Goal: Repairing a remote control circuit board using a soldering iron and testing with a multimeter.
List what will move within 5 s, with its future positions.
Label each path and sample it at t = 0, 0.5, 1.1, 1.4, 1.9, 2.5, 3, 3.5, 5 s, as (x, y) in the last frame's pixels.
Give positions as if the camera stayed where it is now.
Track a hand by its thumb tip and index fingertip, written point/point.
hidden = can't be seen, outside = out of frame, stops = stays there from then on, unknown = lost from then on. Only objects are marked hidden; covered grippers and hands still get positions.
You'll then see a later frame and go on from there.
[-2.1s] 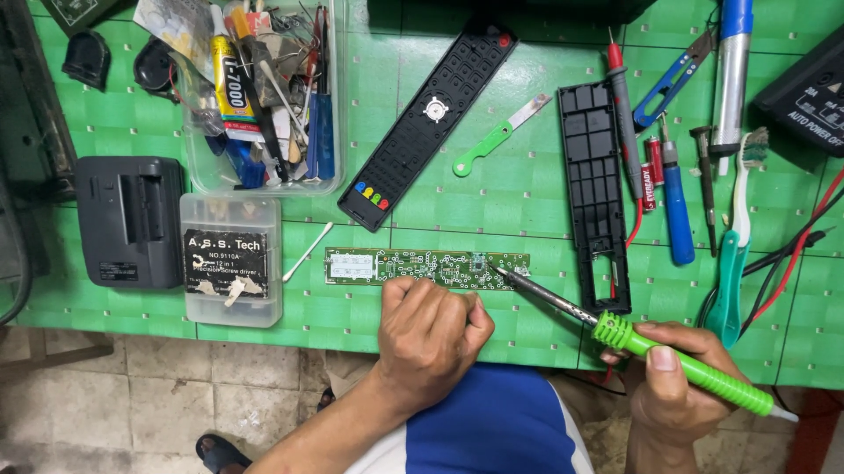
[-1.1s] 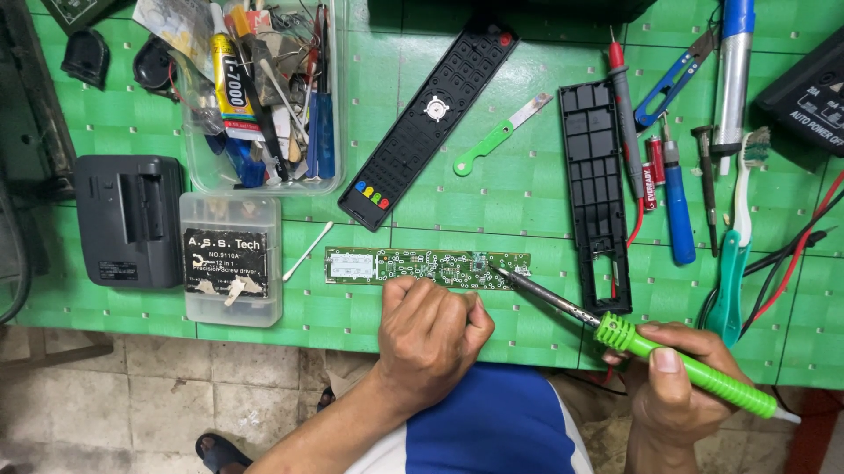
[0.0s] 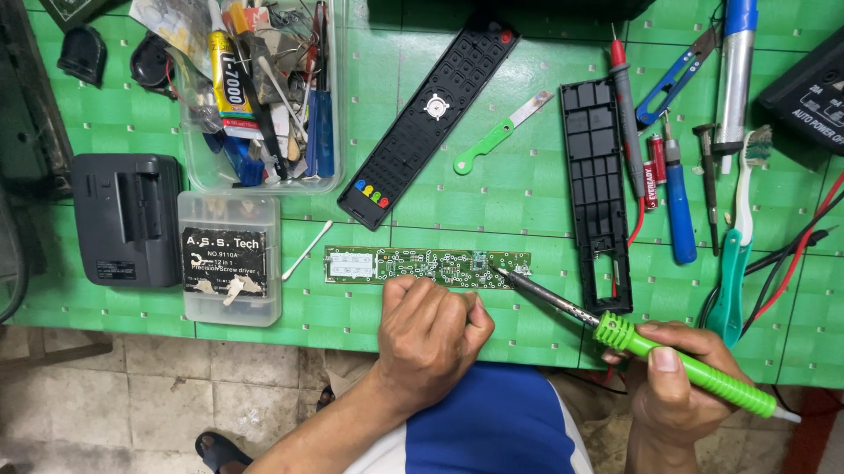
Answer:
green soldering iron: (630, 338) (631, 339) (630, 339) (630, 338) (631, 338) (715, 350) outside outside outside
left hand: (468, 290)/(461, 318) (471, 291)/(461, 319) (468, 289)/(459, 320) (468, 288)/(460, 319) (468, 288)/(461, 317) (455, 298)/(445, 321) (402, 302)/(391, 318) (386, 276)/(383, 288) (386, 276)/(370, 253)
right hand: (659, 348)/(651, 330) (659, 349)/(652, 332) (661, 351)/(654, 333) (660, 349)/(653, 333) (661, 349)/(654, 333) (763, 372)/(741, 346) outside outside outside

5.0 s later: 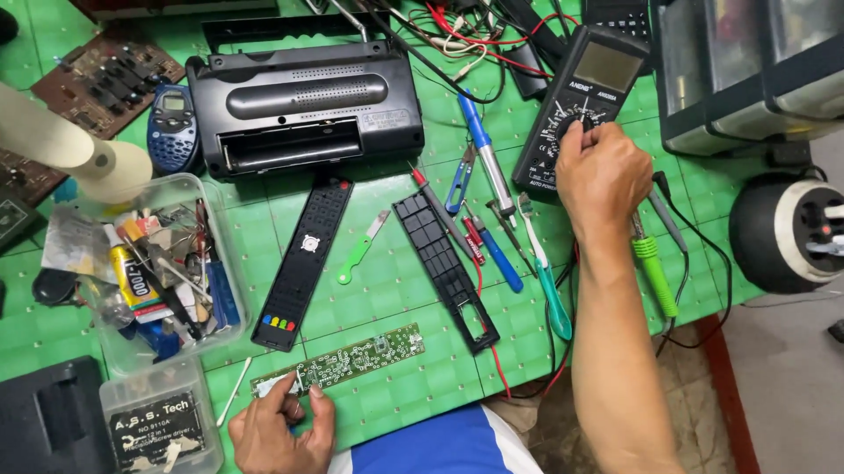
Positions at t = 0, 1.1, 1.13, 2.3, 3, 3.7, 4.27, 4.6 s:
red and grey multimeter probe: (442, 215) (442, 215) (442, 215) (441, 211) (633, 299) (549, 327) (620, 354) (581, 362)
black multimeter probe: (564, 273) (564, 273) (564, 273) (564, 273) (564, 273) (564, 273) (567, 307) (507, 335)
left hand: (309, 388)/(290, 375) (306, 384)/(290, 373) (306, 384)/(290, 373) (302, 389)/(281, 380) (299, 393)/(280, 386) (301, 393)/(286, 387) (337, 425)/(334, 429) (430, 418)/(418, 400)
right hand: (577, 127)/(584, 150) (580, 124)/(583, 154) (580, 124)/(583, 154) (453, 232)/(454, 203) (600, 302)/(596, 318) (547, 332)/(558, 326) (590, 352)/(595, 366) (509, 468)/(510, 449)

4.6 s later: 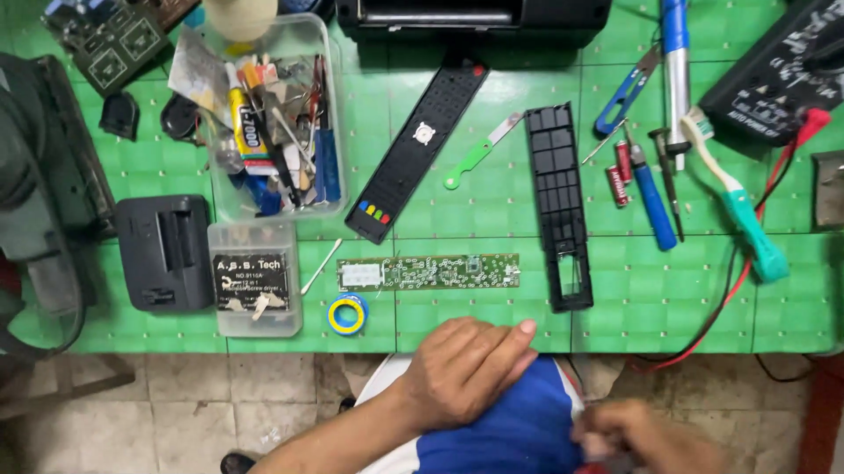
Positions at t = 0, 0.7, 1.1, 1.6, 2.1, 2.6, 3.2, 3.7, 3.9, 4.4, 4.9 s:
red and grey multimeter probe: (718, 350) (607, 336) (587, 357) (555, 336) (543, 339) (539, 343) (534, 344) stops
black multimeter probe: (640, 292) (435, 317) (447, 303) (454, 288) stops
left hand: (528, 353)/(523, 330) (445, 318)/(446, 304) (453, 304)/(457, 287) (461, 290)/(463, 273) (462, 285)/(463, 270) stops
right hand: (586, 430)/(588, 411) (612, 365)/(615, 343) (556, 347)/(584, 330) (533, 310)/(545, 291) (525, 309)/(544, 296) (522, 312)/(537, 306) (509, 313)/(523, 302) stops

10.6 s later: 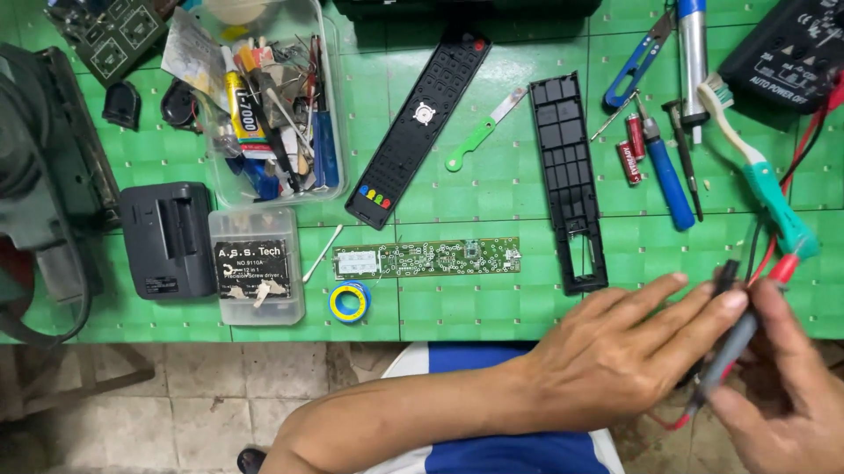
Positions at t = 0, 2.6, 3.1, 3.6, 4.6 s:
green soldering iron: hidden hidden hidden (734, 367) (634, 298)
red and grey multimeter probe: (741, 332) (726, 224) stops
black multimeter probe: (719, 290) (714, 216) stops
blue and yellow solder spool: (348, 303) (348, 303) hidden hidden (579, 391)
left hand: (687, 347)/(732, 306) (380, 295)/(339, 277) (389, 277)/(378, 266) (376, 314)/(378, 300) (647, 337)/(634, 336)

